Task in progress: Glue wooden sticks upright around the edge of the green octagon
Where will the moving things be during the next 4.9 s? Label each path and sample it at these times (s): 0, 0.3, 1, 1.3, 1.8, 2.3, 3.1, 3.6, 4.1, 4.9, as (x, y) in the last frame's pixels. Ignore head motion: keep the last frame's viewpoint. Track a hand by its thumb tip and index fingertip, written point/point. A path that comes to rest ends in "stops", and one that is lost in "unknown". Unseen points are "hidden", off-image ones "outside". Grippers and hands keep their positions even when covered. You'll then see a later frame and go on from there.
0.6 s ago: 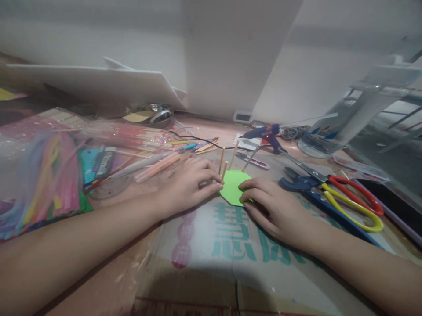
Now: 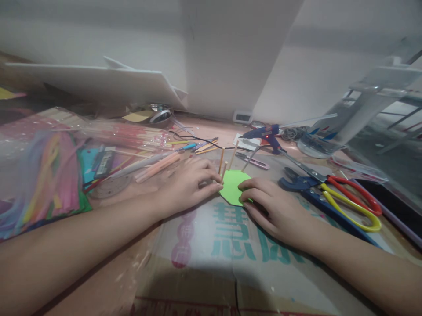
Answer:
left hand: (222, 187)/(221, 187) (223, 187)/(220, 188) (222, 187)/(221, 187) (223, 187)/(220, 188) (222, 186)/(221, 184) (215, 179)/(227, 160) (222, 169)/(221, 172) (222, 180)/(221, 179) (224, 185)/(220, 188) (223, 183)/(219, 187)

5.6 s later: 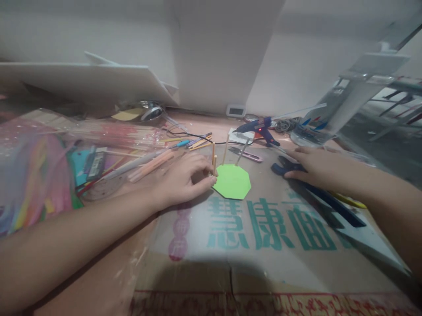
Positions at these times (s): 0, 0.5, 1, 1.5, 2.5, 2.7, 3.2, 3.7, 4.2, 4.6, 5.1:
left hand: (215, 178)/(213, 180) (217, 178)/(212, 179) (216, 177)/(211, 179) (216, 178)/(212, 181) (214, 177)/(212, 178) (215, 174)/(211, 179) (214, 170)/(211, 179) (210, 167)/(215, 178) (212, 170)/(215, 180) (216, 175)/(214, 181) (216, 177)/(213, 180)
right hand: (283, 172)/(284, 160) (247, 200)/(239, 195) (243, 198)/(233, 194) (244, 198)/(233, 194) (244, 198)/(233, 195) (257, 188)/(252, 189) (255, 197)/(246, 192) (251, 202)/(238, 197) stops

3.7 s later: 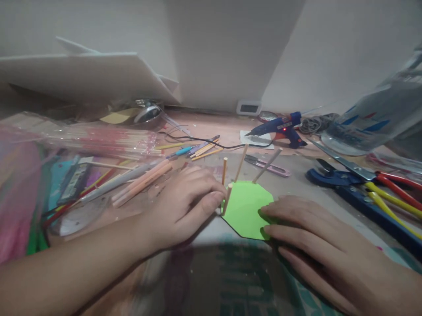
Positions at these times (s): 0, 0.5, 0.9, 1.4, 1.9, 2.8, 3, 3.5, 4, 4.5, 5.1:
left hand: (221, 194)/(227, 209) (224, 199)/(227, 210) (229, 208)/(226, 213) stops
right hand: (286, 252)/(263, 239) (284, 251)/(262, 238) (284, 248)/(261, 239) (288, 250)/(262, 243) (301, 252)/(285, 259) (296, 213)/(299, 205) (295, 214)/(298, 205) (299, 217)/(294, 216) (290, 213)/(289, 204) (296, 224)/(287, 224) (292, 223)/(287, 236)

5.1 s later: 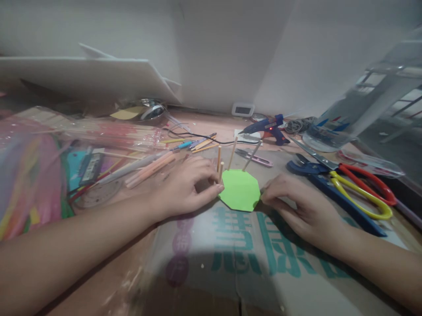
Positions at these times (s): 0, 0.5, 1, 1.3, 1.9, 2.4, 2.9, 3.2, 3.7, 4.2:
left hand: (223, 186)/(217, 190) (222, 186)/(216, 190) (215, 172)/(214, 185) (211, 180)/(216, 187) (215, 189)/(217, 189) (211, 189)/(216, 193) (216, 184)/(216, 189) (218, 175)/(218, 174) (219, 176)/(215, 179) (219, 178)/(215, 180)
right hand: (269, 196)/(264, 204) (261, 210)/(248, 207) (261, 211)/(247, 208) (263, 207)/(250, 206) (262, 209)/(249, 206) (263, 207)/(250, 206) (263, 208)/(249, 208) (262, 207)/(249, 208) (261, 208)/(248, 208) (269, 175)/(262, 161)

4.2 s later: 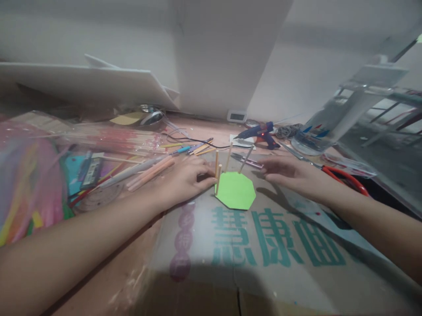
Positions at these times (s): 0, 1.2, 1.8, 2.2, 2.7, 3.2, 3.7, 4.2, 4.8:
blue hot glue gun: (260, 131) (260, 131) (261, 130) (285, 114) (355, 71) (313, 174) (270, 195) (268, 200) (270, 194)
left hand: (216, 180)/(213, 182) (210, 173)/(213, 178) (194, 173)/(210, 171) (213, 200)/(214, 175) (216, 195)/(213, 187) (211, 191)/(210, 191) (216, 198)/(210, 193) (216, 199)/(209, 192) (208, 194)/(210, 193)
right hand: (262, 176)/(255, 164) (253, 178)/(242, 166) (264, 147)/(266, 136) unknown

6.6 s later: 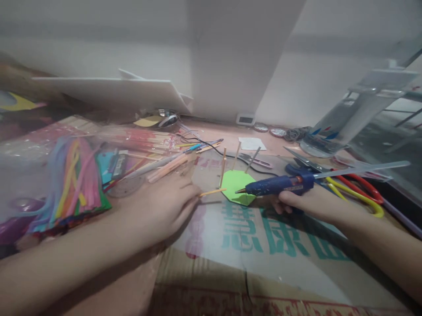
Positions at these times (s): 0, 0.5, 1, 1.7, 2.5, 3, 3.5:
blue hot glue gun: (282, 185) (283, 185) (295, 189) (297, 195) stops
short wooden stick: (210, 192) (222, 198) stops
left hand: (197, 198)/(194, 205) (204, 201)/(208, 204) (206, 197)/(213, 200) (209, 198)/(217, 200) stops
right hand: (269, 197)/(282, 213) (269, 197)/(284, 212) (287, 202)/(273, 208) (289, 207)/(286, 213) (286, 207)/(283, 211) stops

